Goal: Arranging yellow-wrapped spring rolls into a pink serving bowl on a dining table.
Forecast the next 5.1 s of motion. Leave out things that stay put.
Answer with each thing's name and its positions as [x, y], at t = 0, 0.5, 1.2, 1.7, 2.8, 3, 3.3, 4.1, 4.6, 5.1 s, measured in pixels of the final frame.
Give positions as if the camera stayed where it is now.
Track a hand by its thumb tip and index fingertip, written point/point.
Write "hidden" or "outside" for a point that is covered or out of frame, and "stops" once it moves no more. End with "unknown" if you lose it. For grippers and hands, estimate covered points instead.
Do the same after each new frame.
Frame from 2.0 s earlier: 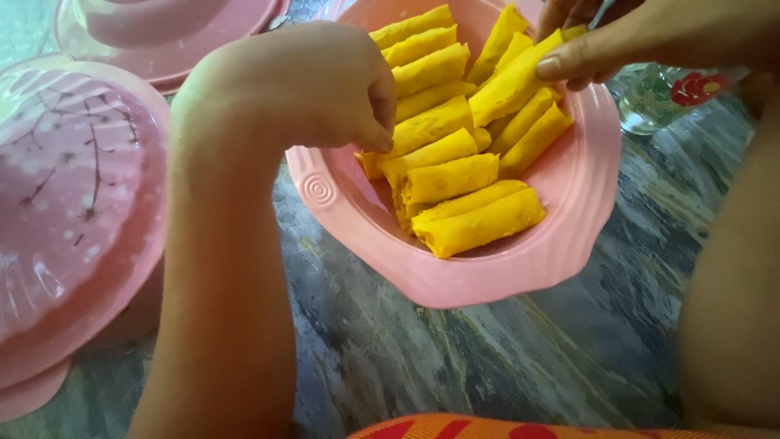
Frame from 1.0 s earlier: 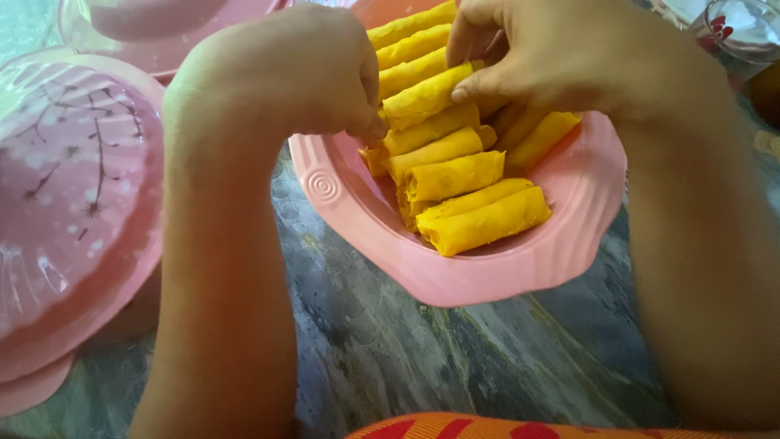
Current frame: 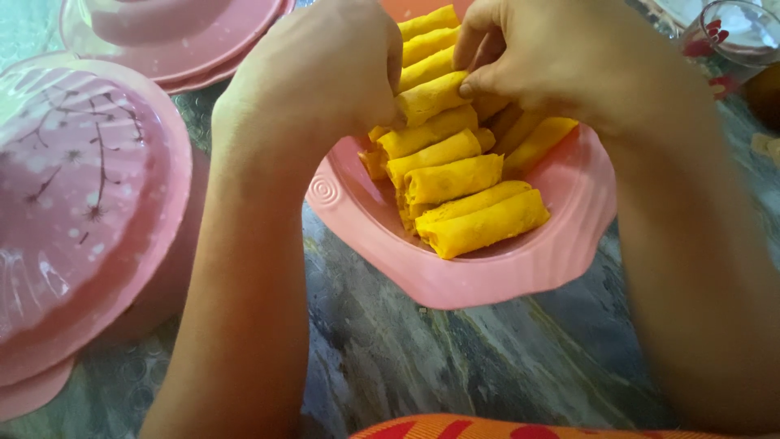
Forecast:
left hand: [377, 115]/[385, 83] [378, 118]/[383, 86] [373, 115]/[374, 78] [397, 160]/[395, 135] [426, 155]/[425, 137] [409, 154]/[415, 142] [439, 171]/[425, 157] [426, 180]/[430, 147] [426, 191]/[412, 160] [419, 152]/[401, 137]
right hand: [468, 85]/[467, 60] [465, 86]/[465, 60] [472, 75]/[476, 51] [519, 126]/[525, 117] [493, 151]/[505, 150] [499, 126]/[508, 120] [501, 132]/[514, 125] [503, 135]/[511, 121] [504, 132]/[511, 122] [508, 125]/[505, 116]

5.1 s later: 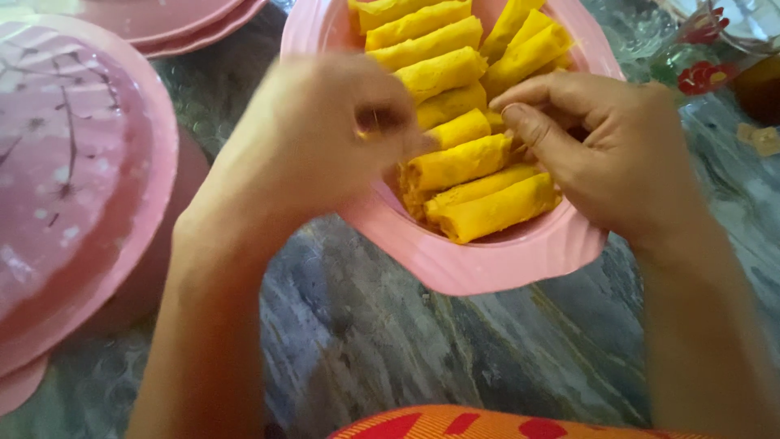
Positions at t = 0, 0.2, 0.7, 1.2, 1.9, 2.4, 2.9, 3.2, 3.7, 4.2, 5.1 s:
yellow spring roll: [526, 59] [526, 59] [526, 59] [526, 59] [520, 56] [521, 85] [518, 90] [508, 95] [506, 97] stops
left hand: [421, 140]/[400, 123] [402, 35]/[379, 44] [394, 54]/[349, 87] [395, 63]/[342, 101] [394, 62]/[341, 99] [394, 62]/[347, 100] [392, 63]/[347, 97] [391, 62]/[342, 98] [386, 64]/[335, 99] [385, 62]/[341, 100] [388, 60]/[341, 95]
right hand: [514, 112]/[509, 102] [524, 104]/[520, 82] [512, 113]/[514, 89] [518, 106]/[523, 87] [542, 102]/[559, 29] [544, 108]/[549, 63] [532, 109]/[547, 71] [519, 118]/[541, 82] [534, 101]/[552, 79] [518, 102]/[545, 31] [518, 105]/[542, 47]

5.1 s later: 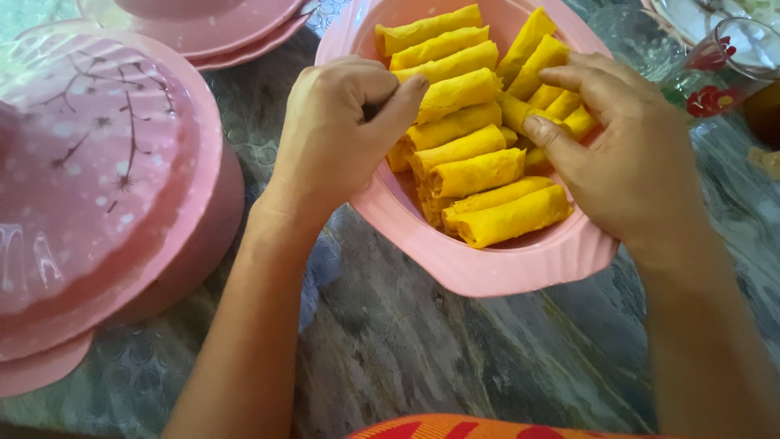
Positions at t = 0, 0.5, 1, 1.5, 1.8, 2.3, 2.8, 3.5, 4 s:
yellow spring roll: [516, 216] [516, 216] [516, 216] [516, 216] [511, 217] [510, 218] [506, 171] [527, 80] [520, 82]
right hand: [533, 126]/[557, 74] [533, 126]/[555, 77] [531, 129]/[544, 86] [525, 218]/[514, 188] [532, 245]/[516, 203] [531, 235]/[515, 201] [533, 190]/[524, 162] [520, 67]/[547, 50] [541, 66]/[547, 56]

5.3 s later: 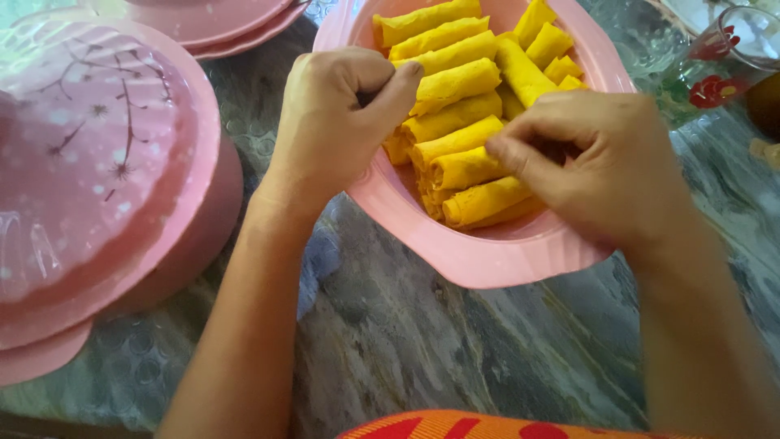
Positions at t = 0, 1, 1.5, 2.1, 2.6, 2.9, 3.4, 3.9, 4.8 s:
left hand: [410, 69]/[364, 106] [384, 70]/[380, 84] [377, 60]/[377, 86] [376, 57]/[367, 83] [465, 110]/[440, 105] [484, 209]/[482, 163] [478, 193]/[485, 178] [483, 200]/[493, 171] [445, 90]/[439, 87]
right hand: [501, 148]/[510, 140] [490, 90]/[498, 62] [522, 88]/[528, 61] [554, 105]/[545, 95] [539, 121]/[523, 121] [542, 119]/[525, 122] [539, 123]/[524, 121] [539, 121]/[526, 118] [535, 116]/[557, 69]

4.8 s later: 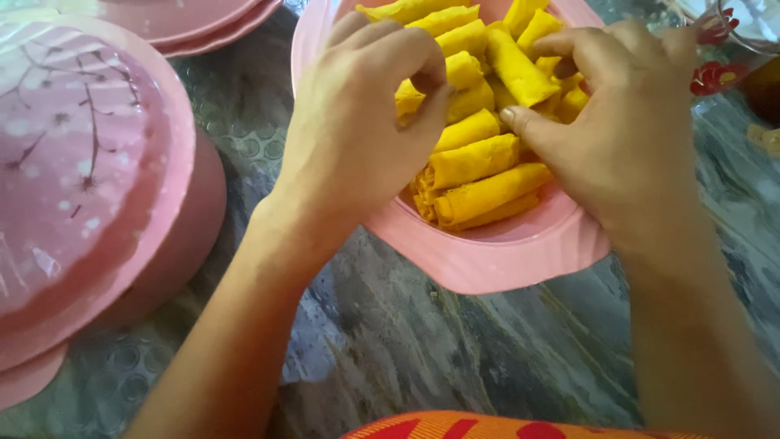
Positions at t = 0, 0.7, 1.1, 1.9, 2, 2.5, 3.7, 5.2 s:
yellow spring roll: [519, 67] [542, 48] [514, 62] [511, 71] [511, 71] [501, 77] [421, 75] [421, 75]
pink oval serving bowl: [463, 117] [463, 117] [463, 117] [463, 117] [463, 117] [463, 117] [463, 119] [379, 100]
left hand: [432, 89]/[424, 85] [421, 86]/[416, 79] [422, 90]/[418, 86] [422, 94]/[416, 89] [421, 95]/[416, 90] [421, 94]/[416, 89] [417, 94]/[412, 88] [546, 215]/[568, 198]
right hand: [530, 111]/[552, 61] [591, 62]/[588, 46] [535, 90]/[543, 64] [598, 79]/[584, 56] [585, 78]/[573, 58] [539, 116]/[553, 78] [622, 92]/[606, 102] [561, 94]/[566, 81]

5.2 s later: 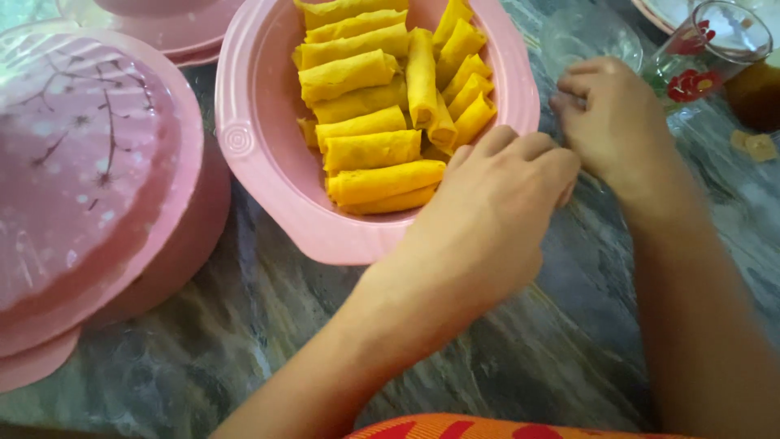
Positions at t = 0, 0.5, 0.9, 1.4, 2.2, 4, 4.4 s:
small clear glass dish: [591, 44] [578, 64] [569, 76] [573, 81] [585, 71] stops
left hand: [536, 208]/[555, 192] [608, 154]/[612, 157] [603, 203]/[598, 200] [604, 213]/[593, 213] [612, 193]/[603, 197] outside [358, 7]/[315, 13]
right hand: [559, 100]/[564, 87] [583, 109]/[586, 80] [547, 107]/[548, 92] [540, 102]/[547, 87] [572, 129]/[558, 112] [557, 165]/[567, 137] [555, 105]/[548, 84]

